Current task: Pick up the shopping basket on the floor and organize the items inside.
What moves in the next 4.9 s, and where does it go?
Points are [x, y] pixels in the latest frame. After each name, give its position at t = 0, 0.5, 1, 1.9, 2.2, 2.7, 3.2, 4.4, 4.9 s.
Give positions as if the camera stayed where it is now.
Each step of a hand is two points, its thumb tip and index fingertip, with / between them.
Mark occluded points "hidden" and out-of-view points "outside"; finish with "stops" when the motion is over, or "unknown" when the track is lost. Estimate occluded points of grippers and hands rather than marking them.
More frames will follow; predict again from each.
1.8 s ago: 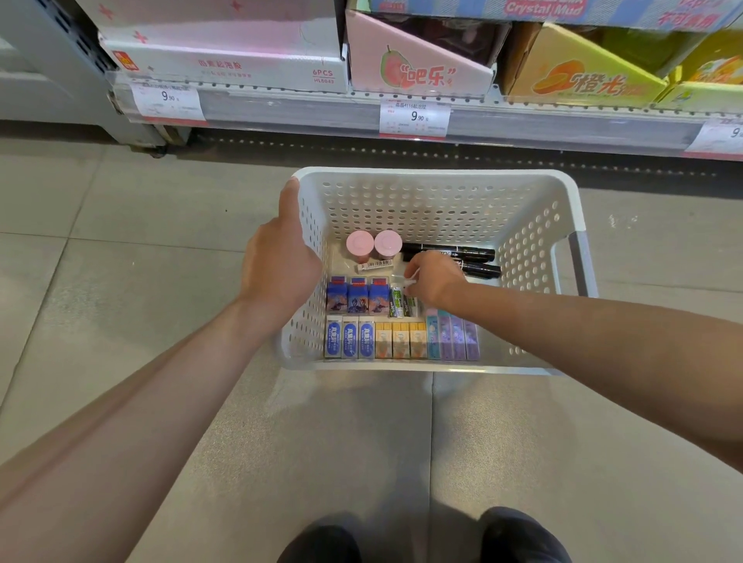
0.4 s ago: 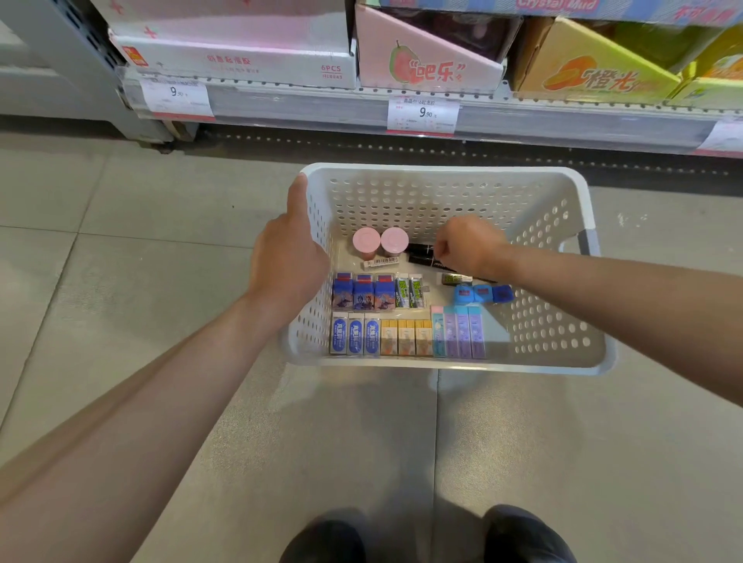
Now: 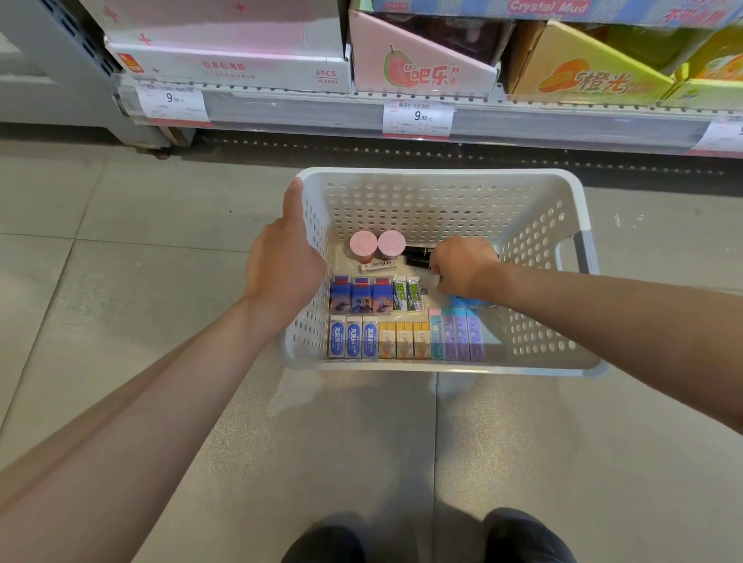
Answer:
small green, black and white eraser: [448, 274] [440, 263] [431, 290] [419, 294] [418, 292] hidden hidden [428, 291] [428, 291]
small green, black and white eraser: [377, 266] [377, 266] [377, 266] [377, 266] [377, 266] [372, 267] [368, 269] [435, 256] [446, 258]
right hand: [446, 278]/[443, 274] [433, 255]/[437, 254] [421, 269]/[433, 268] [415, 312]/[417, 274] [409, 309]/[414, 270] [401, 265]/[377, 256] [395, 262]/[385, 261] [438, 262]/[436, 262] [447, 254]/[441, 239]

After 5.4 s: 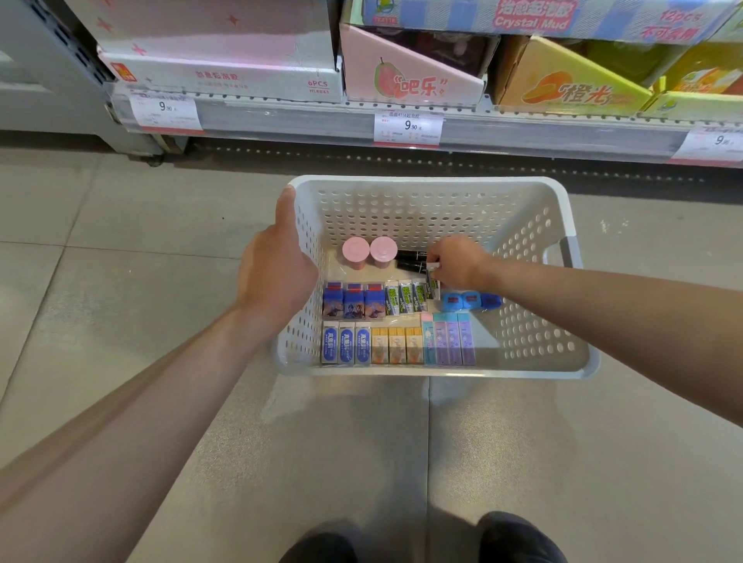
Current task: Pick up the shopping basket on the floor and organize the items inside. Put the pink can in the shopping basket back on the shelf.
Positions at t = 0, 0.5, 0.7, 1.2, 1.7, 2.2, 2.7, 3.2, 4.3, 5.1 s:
white perforated plastic basket: [435, 279] [435, 278] [435, 279] [434, 279] [434, 278] [432, 278] [422, 280] [426, 280] [448, 201] hidden
small green, black and white eraser: [433, 281] [433, 287] [435, 295] [434, 295] [434, 296] [452, 288] stops
left hand: [299, 246]/[288, 183] [302, 247]/[290, 182] [302, 247]/[291, 183] [298, 248]/[288, 183] [302, 248]/[289, 182] [294, 248]/[285, 179] [302, 271]/[298, 205] [303, 302]/[315, 251] [225, 208]/[278, 100] unknown
right hand: [436, 265]/[433, 261] [436, 270]/[434, 267] [437, 274]/[437, 274] [442, 276]/[435, 279] [443, 280]/[438, 278] [445, 267]/[435, 264] [511, 283]/[488, 248] [562, 286]/[580, 210] [669, 215]/[697, 109] unknown

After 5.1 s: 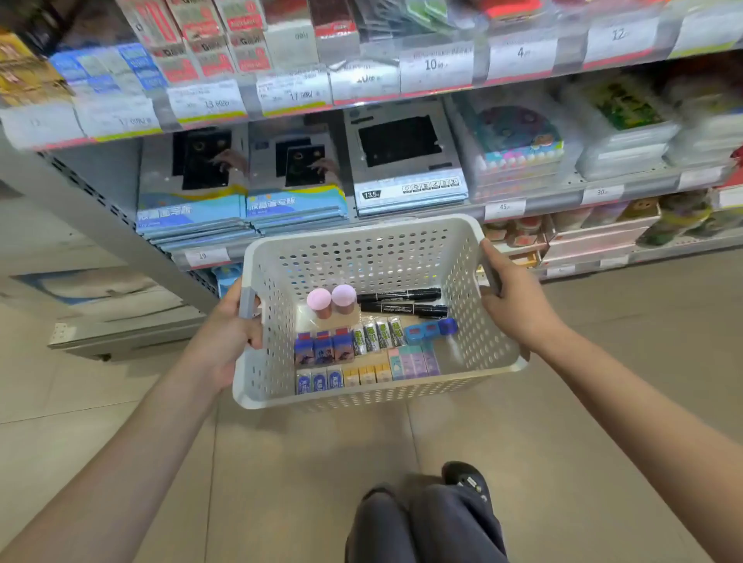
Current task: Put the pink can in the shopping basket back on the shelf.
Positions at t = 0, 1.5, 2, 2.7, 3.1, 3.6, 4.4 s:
white perforated plastic basket: [374, 313] hidden hidden outside outside outside hidden
small can with lilac-pink lid: [344, 298] [344, 298] [344, 298] [344, 298] [344, 298] [576, 114] outside

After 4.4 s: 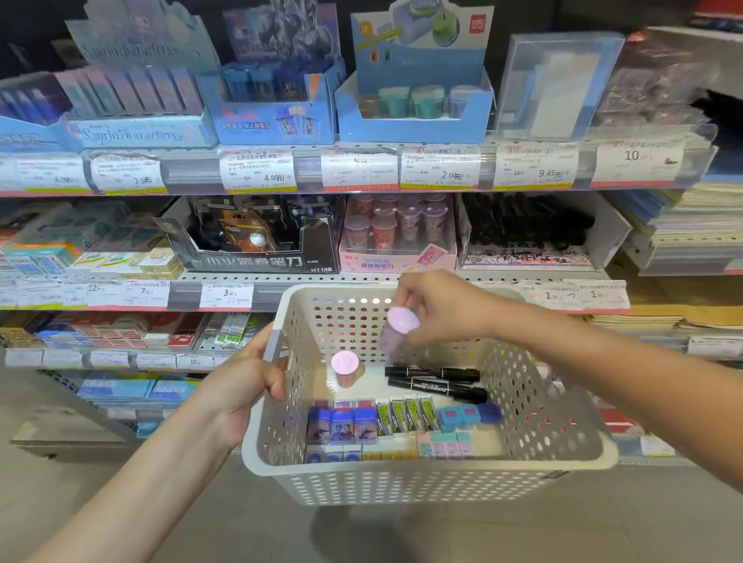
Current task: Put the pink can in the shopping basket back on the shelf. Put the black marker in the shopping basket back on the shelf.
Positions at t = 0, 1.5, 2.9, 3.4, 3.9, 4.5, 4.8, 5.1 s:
white perforated plastic basket: [418, 389] [413, 374] [416, 381] stops
small can with lilac-pink lid: [398, 330] [411, 234] stops
small pink can: [345, 368] [345, 368] [355, 364] [434, 237] [439, 223] [436, 230] stops
left hand: [276, 405]/[318, 334] [274, 390]/[315, 322] [275, 394]/[317, 326] [276, 393]/[317, 325] [277, 390]/[319, 322] [279, 389]/[320, 322] stops
right hand: [400, 341]/[396, 312] [424, 235]/[410, 231] [353, 374]/[345, 350] [443, 236]/[432, 214] [441, 226]/[434, 204] [433, 235]/[429, 223] [440, 229]/[440, 230] [452, 240]/[445, 229]

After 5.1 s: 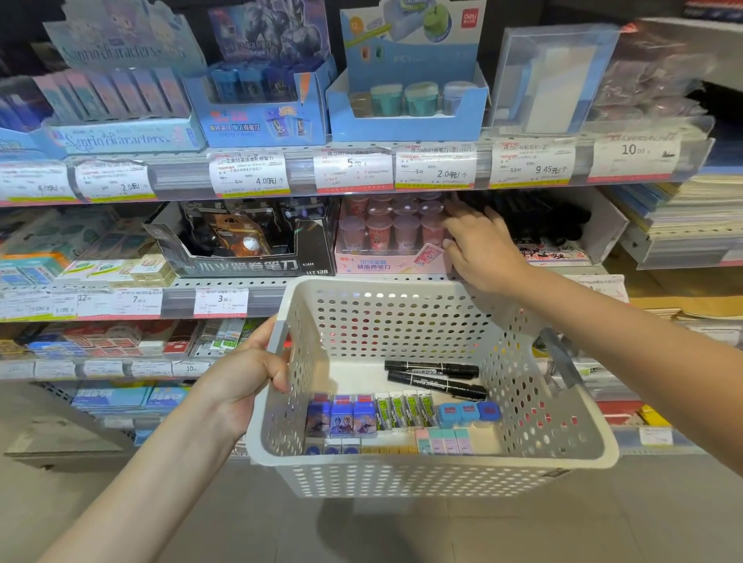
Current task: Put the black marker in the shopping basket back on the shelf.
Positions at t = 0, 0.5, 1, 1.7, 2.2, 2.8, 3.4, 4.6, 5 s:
white perforated plastic basket: [420, 382] [429, 389] [434, 384] [442, 389] [443, 390] [451, 384] [451, 383] [456, 372] [455, 370]
pair of black markers: [434, 377] [440, 381] [440, 378] [447, 384] [447, 385] [454, 376] [471, 330] [498, 215] [492, 215]
left hand: [280, 393]/[322, 325] [293, 398]/[334, 324] [299, 397]/[339, 317] [306, 400]/[349, 325] [305, 400]/[348, 325] [311, 393]/[353, 321] [312, 386]/[353, 317] [323, 377]/[360, 311] [323, 378]/[361, 310]
right hand: [449, 239]/[441, 227] [448, 367]/[456, 369] [463, 377]/[457, 367] [465, 385]/[460, 372] [460, 392]/[461, 379] [477, 393]/[469, 369] [479, 358]/[488, 344] [486, 208]/[493, 198] [491, 212]/[505, 209]

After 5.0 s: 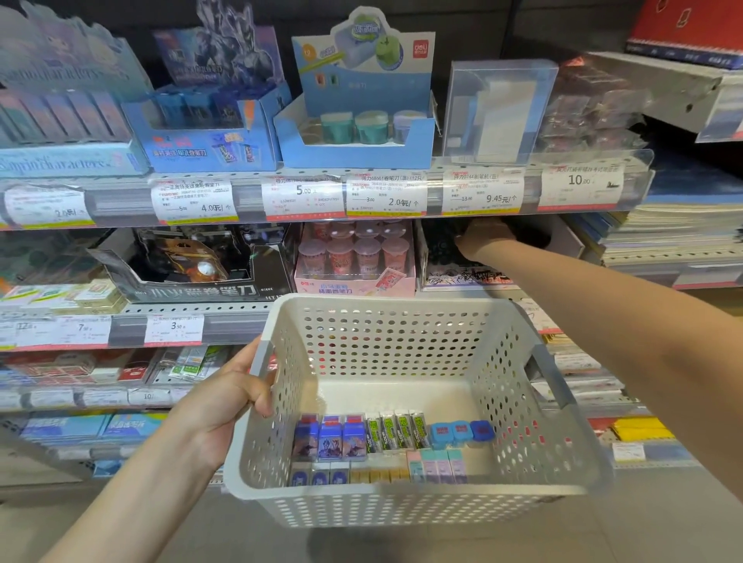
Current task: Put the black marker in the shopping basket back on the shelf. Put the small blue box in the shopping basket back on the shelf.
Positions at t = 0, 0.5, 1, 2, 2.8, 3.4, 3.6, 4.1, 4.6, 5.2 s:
white perforated plastic basket: [406, 405] [400, 406] [397, 415] [391, 410] [303, 441] [134, 441] [126, 429] [147, 373] [147, 342] [130, 332]
left hand: [265, 418]/[311, 342] [251, 427]/[298, 345] [239, 437]/[292, 351] [228, 459]/[266, 351] [85, 517]/[166, 373] outside outside outside outside outside
right hand: [456, 234]/[471, 231] [453, 232]/[475, 229] [462, 235]/[479, 228] [478, 315]/[460, 269] [444, 321]/[403, 273] [310, 323]/[285, 298] [284, 300]/[278, 277] [311, 252]/[291, 244] [302, 212]/[269, 203] [202, 250]/[194, 239]

